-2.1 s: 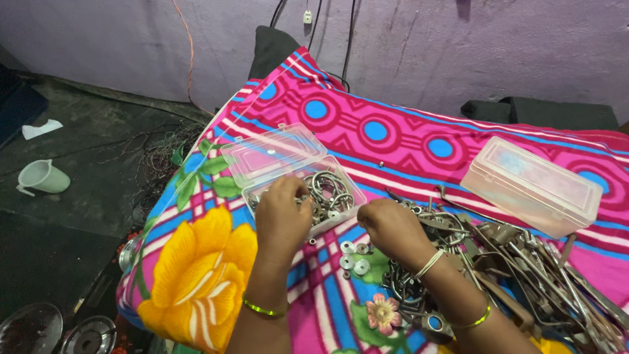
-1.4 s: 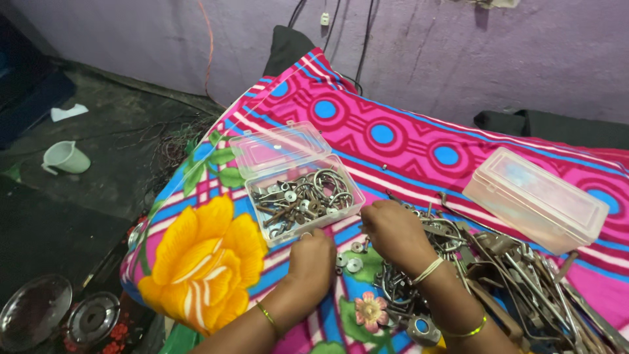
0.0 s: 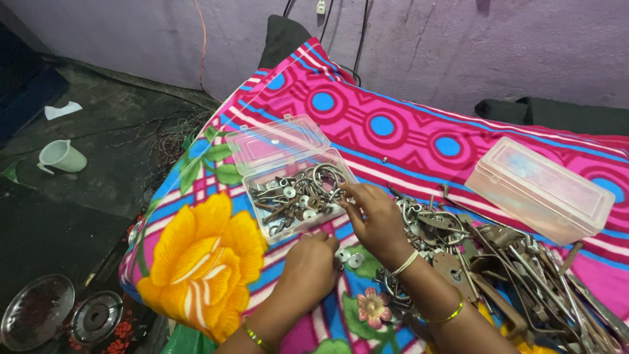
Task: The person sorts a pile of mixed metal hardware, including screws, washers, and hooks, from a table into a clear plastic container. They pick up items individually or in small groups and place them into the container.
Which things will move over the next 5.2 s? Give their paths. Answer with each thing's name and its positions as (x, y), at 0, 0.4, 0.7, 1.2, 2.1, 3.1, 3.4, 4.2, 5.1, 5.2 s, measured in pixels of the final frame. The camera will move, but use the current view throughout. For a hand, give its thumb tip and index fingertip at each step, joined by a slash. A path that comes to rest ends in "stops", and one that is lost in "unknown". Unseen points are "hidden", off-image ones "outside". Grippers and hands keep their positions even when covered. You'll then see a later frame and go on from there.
left hand: (334, 264)/(333, 253) (342, 258)/(339, 252) (322, 210)/(316, 195) (341, 260)/(342, 253) (339, 241)/(336, 227) (329, 224)/(322, 205) (357, 268)/(352, 251) (371, 254)/(362, 244) (346, 241)/(336, 232) (358, 267)/(353, 256)
right hand: (343, 205)/(343, 192) (363, 266)/(362, 254) (361, 268)/(361, 252) (346, 217)/(348, 204) (371, 231)/(373, 223) (365, 252)/(367, 244) (356, 212)/(363, 197) (379, 210)/(385, 199) (382, 236)/(385, 230) (373, 225)/(381, 217)

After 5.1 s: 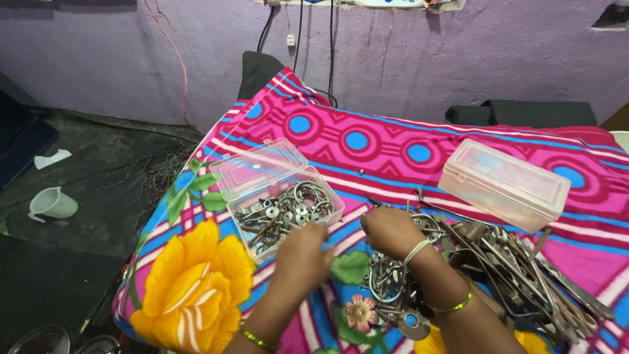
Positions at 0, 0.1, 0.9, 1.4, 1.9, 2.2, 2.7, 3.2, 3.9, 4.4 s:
left hand: (333, 249)/(324, 241) (348, 273)/(344, 263) (376, 230)/(376, 223) (348, 220)/(350, 216) (342, 217)/(343, 212) (378, 238)/(381, 230) (372, 231)/(372, 223) (371, 230)/(371, 222) (367, 231)/(367, 223) (372, 231)/(372, 224)
right hand: (369, 241)/(372, 235) (359, 231)/(365, 223) (368, 202)/(372, 197) (374, 224)/(370, 216) (376, 199)/(374, 192) (375, 189)/(375, 177) (380, 198)/(376, 193) (378, 220)/(381, 215) (379, 219)/(376, 220) (379, 210)/(381, 209)

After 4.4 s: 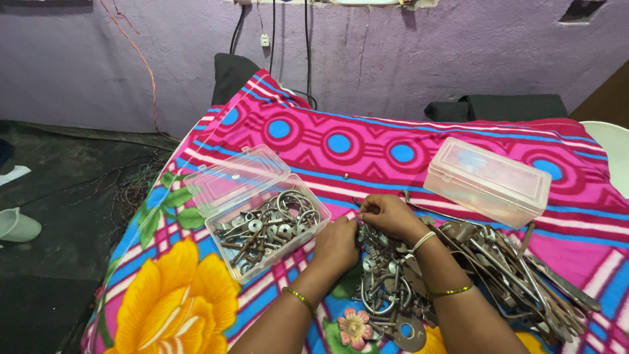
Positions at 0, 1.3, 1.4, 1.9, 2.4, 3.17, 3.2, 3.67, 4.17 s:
curved steel hook: hidden hidden hidden hidden hidden (367, 215) (366, 215) (339, 206) (330, 199)
left hand: (354, 241)/(354, 233) (334, 212)/(330, 207) (335, 214)/(333, 207) (346, 225)/(341, 218) (356, 267)/(352, 257) (369, 233)/(364, 228) (369, 230)/(366, 228) (334, 207)/(341, 209) (324, 198)/(332, 201)
right hand: (360, 217)/(362, 216) (343, 205)/(344, 195) (349, 214)/(349, 207) (368, 229)/(367, 227) (356, 216)/(357, 211) (366, 199)/(363, 201) (366, 197)/(364, 198) (353, 224)/(347, 220) (350, 218)/(351, 210)

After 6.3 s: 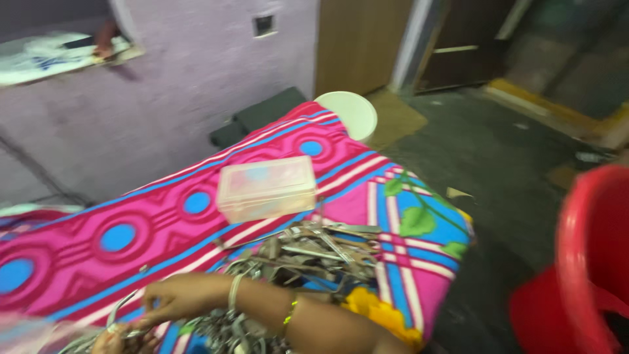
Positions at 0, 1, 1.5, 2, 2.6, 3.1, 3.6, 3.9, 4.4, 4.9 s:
curved steel hook: (115, 311) (59, 350) outside stops
left hand: (127, 329)/(135, 321) outside outside outside (179, 351)/(183, 336) outside/(161, 352) outside outside outside outside/(160, 353)
right hand: (145, 329)/(155, 319) (140, 334)/(141, 326) (154, 333)/(159, 324) (172, 332)/(177, 322) (151, 325)/(157, 313) (179, 335)/(175, 319) (187, 324)/(182, 318) (161, 328)/(164, 319) (154, 353)/(154, 346) (175, 333)/(176, 324)

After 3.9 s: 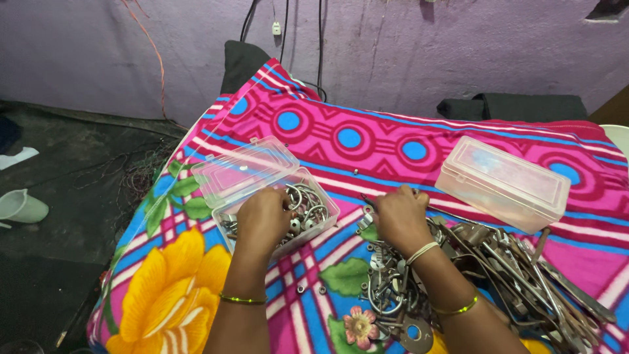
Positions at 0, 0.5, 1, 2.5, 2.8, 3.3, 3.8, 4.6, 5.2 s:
left hand: (296, 213)/(288, 204) (325, 213)/(316, 201) (356, 236)/(360, 233) (354, 220)/(349, 205) (349, 217)/(347, 194) (250, 204)/(246, 196) (340, 227)/(331, 214) (311, 206)/(308, 202) (354, 240)/(337, 226)
right hand: (374, 217)/(377, 213) (364, 230)/(365, 225) (379, 228)/(380, 223) (368, 219)/(365, 207) (359, 206)/(356, 194) (372, 198)/(375, 188) (380, 217)/(375, 209) (359, 207)/(361, 193) (371, 223)/(370, 214)

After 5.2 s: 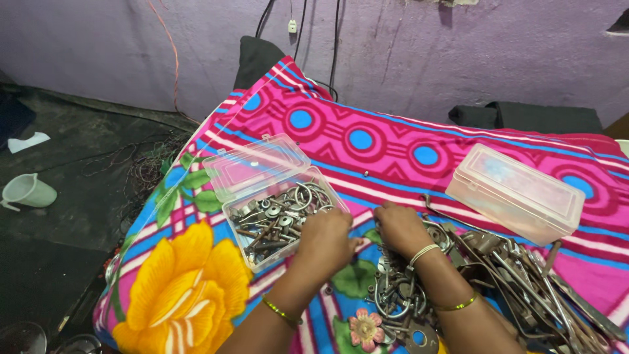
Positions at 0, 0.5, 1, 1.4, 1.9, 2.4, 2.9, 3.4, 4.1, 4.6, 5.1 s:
dark round metal disc: hidden (415, 232) (415, 232) (415, 232) (415, 232) (415, 232) (415, 232) (415, 232) (415, 232) (402, 228) (389, 224)
left hand: (363, 242)/(346, 227) (365, 261)/(364, 249) (381, 264)/(370, 229) (377, 260)/(372, 230) (382, 265)/(378, 240) (383, 279)/(384, 278) (379, 281)/(380, 281) (374, 282)/(380, 270) (369, 261)/(377, 253) (374, 245)/(376, 239) (380, 227)/(382, 220)
right hand: (379, 227)/(378, 218) (367, 214)/(368, 201) (375, 198)/(376, 187) (364, 181)/(360, 175) (356, 187)/(356, 179) (344, 231)/(354, 223) (343, 229)/(353, 223) (359, 228)/(362, 225) (421, 202)/(420, 199) (400, 236)/(406, 230) (403, 218)/(400, 210)

